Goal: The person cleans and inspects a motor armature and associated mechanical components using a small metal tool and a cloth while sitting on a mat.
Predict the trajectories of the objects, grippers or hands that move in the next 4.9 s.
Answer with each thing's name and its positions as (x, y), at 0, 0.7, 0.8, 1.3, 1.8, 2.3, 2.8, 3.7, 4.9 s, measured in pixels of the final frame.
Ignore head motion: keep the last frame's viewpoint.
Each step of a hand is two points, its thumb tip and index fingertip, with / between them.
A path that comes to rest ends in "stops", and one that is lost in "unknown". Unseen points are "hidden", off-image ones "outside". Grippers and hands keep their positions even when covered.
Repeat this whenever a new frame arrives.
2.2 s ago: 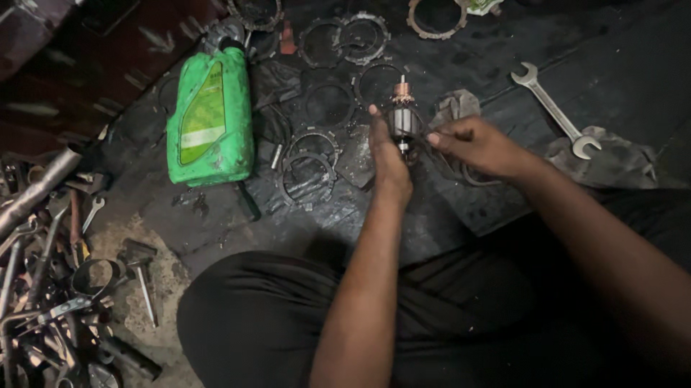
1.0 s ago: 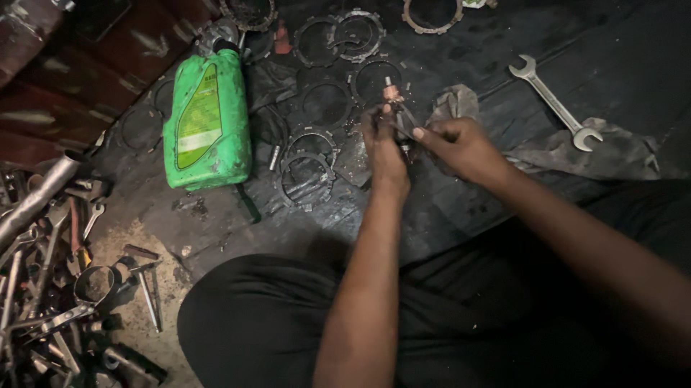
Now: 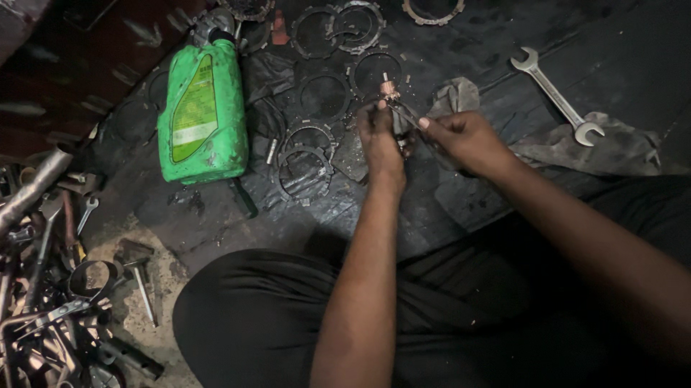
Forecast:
metal scissors: (422, 129) (439, 112) (439, 110) (419, 128) (417, 131) (428, 132) (429, 129) (423, 127) (440, 113)
left hand: (382, 104)/(384, 105) (385, 114)/(408, 110) (385, 111)/(405, 108) (381, 107)/(387, 111) (379, 108)/(384, 109) (393, 105)/(372, 101) (412, 107)/(388, 98) (374, 98)/(389, 103) (380, 102)/(395, 103)
right hand: (424, 124)/(433, 149) (436, 104)/(442, 126) (436, 108)/(441, 128) (417, 126)/(431, 151) (418, 129)/(432, 154) (425, 126)/(431, 148) (422, 122)/(432, 136) (420, 124)/(428, 137) (431, 106)/(436, 112)

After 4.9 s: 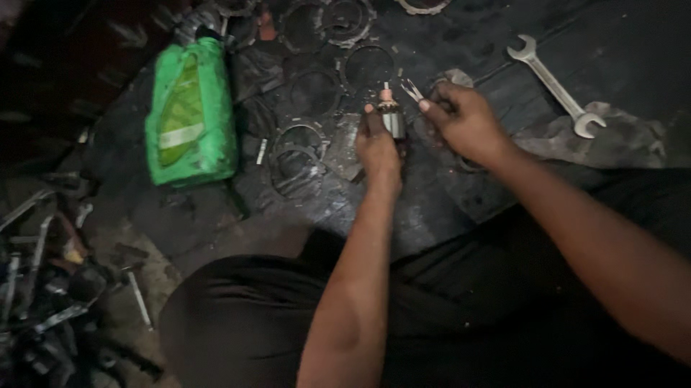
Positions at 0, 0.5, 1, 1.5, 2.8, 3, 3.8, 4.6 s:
metal scissors: (429, 112) (421, 150) (423, 147) (420, 148) (423, 150) (422, 155) (429, 153) (446, 119)
left hand: (366, 102)/(383, 103) (375, 112)/(389, 115) (372, 110)/(388, 117) (373, 112)/(385, 119) (371, 117)/(384, 118) (374, 119)/(386, 118) (379, 111)/(385, 109) (370, 115)/(388, 115)
right hand: (419, 105)/(424, 111) (413, 122)/(419, 126) (414, 126)/(411, 136) (408, 133)/(406, 137) (408, 132)/(410, 135) (406, 136)/(409, 139) (410, 133)/(417, 135) (432, 97)/(435, 99)

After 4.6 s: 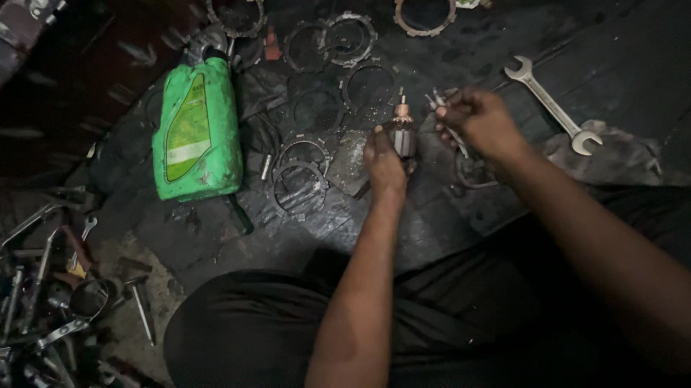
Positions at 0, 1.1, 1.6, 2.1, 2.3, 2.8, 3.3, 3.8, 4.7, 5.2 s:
motor armature with copper commutator: (403, 138) (412, 138) (432, 138) (443, 137) (430, 131) (403, 131) (400, 131) (407, 133) (408, 130) (413, 134)
metal scissors: (453, 134) (444, 143) (454, 163) (456, 169) (457, 156) (462, 132) (451, 138) (443, 139) (438, 154) (442, 158)
left hand: (378, 129)/(396, 129) (386, 130)/(415, 130) (400, 123)/(424, 128) (413, 121)/(439, 135) (411, 127)/(424, 118) (368, 114)/(403, 118) (373, 110)/(400, 117) (390, 118)/(405, 117) (407, 118)/(400, 115) (408, 123)/(400, 116)
right hand: (440, 112)/(442, 114) (432, 129)/(431, 132) (458, 120)/(456, 135) (470, 120)/(465, 143) (485, 116)/(474, 135) (465, 94)/(463, 116) (444, 101)/(442, 108) (422, 120)/(423, 114) (428, 126)/(433, 121) (440, 116)/(430, 123)

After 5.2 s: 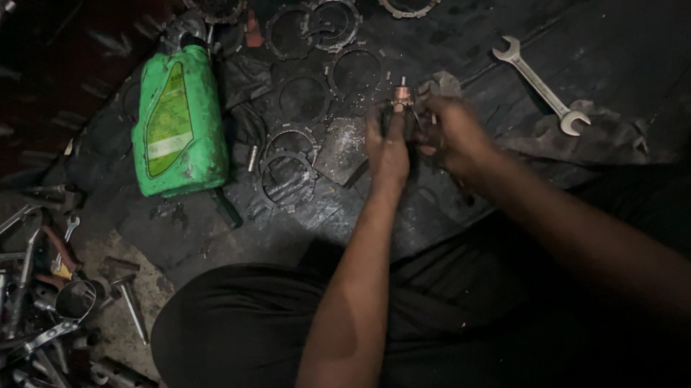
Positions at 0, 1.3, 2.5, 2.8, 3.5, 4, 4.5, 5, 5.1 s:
motor armature with copper commutator: (404, 122) (400, 122) (403, 120) (404, 119) (442, 142) (402, 128) (398, 130) (394, 127) (390, 125)
metal scissors: (434, 145) (439, 133) (433, 135) (439, 133) (449, 96) (430, 109) (428, 125) stops
left hand: (399, 111)/(391, 104) (378, 106)/(391, 98) (389, 106)/(398, 107) (402, 106)/(391, 101) (414, 119)/(434, 119) (417, 107)/(412, 95) (397, 100)/(392, 92) (386, 95)/(394, 101) (380, 95)/(389, 100)
right hand: (431, 103)/(421, 110) (429, 91)/(433, 105) (412, 102)/(412, 107) (431, 90)/(424, 102) (461, 52)/(446, 85) (424, 93)/(425, 92) (422, 93)/(432, 94) (432, 80)/(429, 95) (424, 85)/(419, 99)

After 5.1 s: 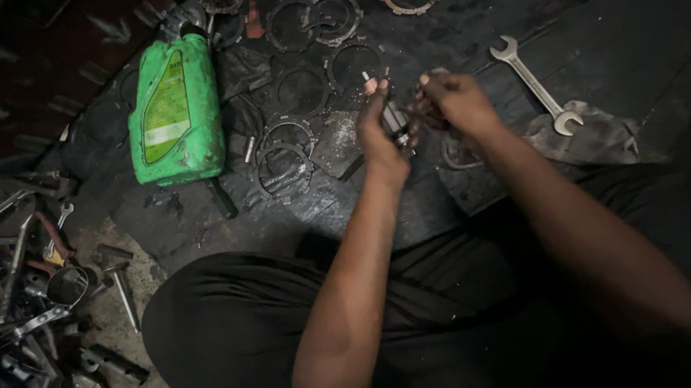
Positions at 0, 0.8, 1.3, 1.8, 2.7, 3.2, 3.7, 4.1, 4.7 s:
motor armature with copper commutator: (390, 115) (361, 111) (384, 114) (384, 114) (396, 112) (393, 110) (391, 107) stops
metal scissors: (428, 116) (424, 121) (449, 69) (437, 77) (444, 74) (440, 77) (426, 107) (413, 117) (403, 125)
left hand: (381, 85)/(389, 91) (340, 85)/(358, 92) (345, 90)/(387, 98) (348, 91)/(384, 98) (370, 94)/(394, 96) (368, 90)/(390, 90) (364, 89)/(391, 94) (362, 92)/(391, 86) (356, 94)/(388, 84)
right hand: (424, 78)/(418, 92) (409, 128)/(417, 119) (433, 67)/(441, 66) (422, 79)/(429, 79) (429, 74)/(443, 81) (424, 72)/(428, 81) (416, 101)/(410, 96) (414, 116)/(402, 102) (409, 119)/(400, 110)

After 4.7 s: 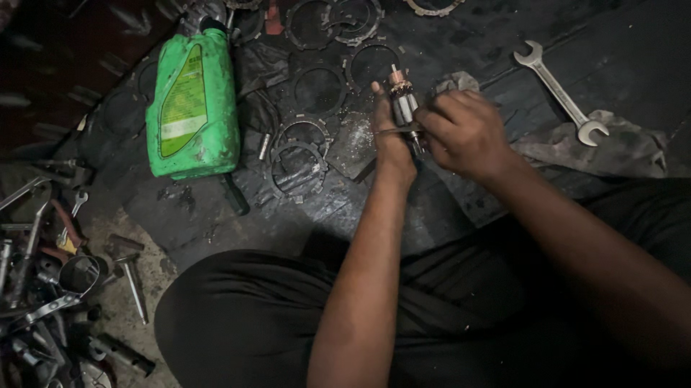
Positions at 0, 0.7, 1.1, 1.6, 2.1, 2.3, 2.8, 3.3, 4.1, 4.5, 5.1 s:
motor armature with copper commutator: (405, 106) (412, 105) (408, 115) (410, 112) (394, 112) (387, 121) (415, 95) (429, 110) (391, 94) (388, 102) (416, 112)
metal scissors: (420, 127) (425, 133) (441, 115) (441, 85) (437, 99) (450, 84) (451, 89) (456, 87) (436, 94) (484, 51) (471, 66)
left hand: (372, 93)/(405, 84) (379, 94)/(412, 89) (382, 106)/(409, 97) (390, 102)/(408, 95) (409, 93)/(401, 88) (395, 102)/(391, 103) (444, 96)/(422, 73) (444, 126)/(425, 85) (418, 92)/(388, 77) (412, 99)/(397, 94) (443, 115)/(427, 98)
right hand: (426, 121)/(418, 111) (428, 131)/(423, 119) (440, 115)/(440, 102) (438, 85)/(433, 71) (434, 111)/(436, 73) (446, 77)/(478, 22) (449, 94)/(450, 70) (461, 99)/(460, 81) (441, 114)/(436, 86) (480, 58)/(465, 66) (461, 63)/(458, 66)

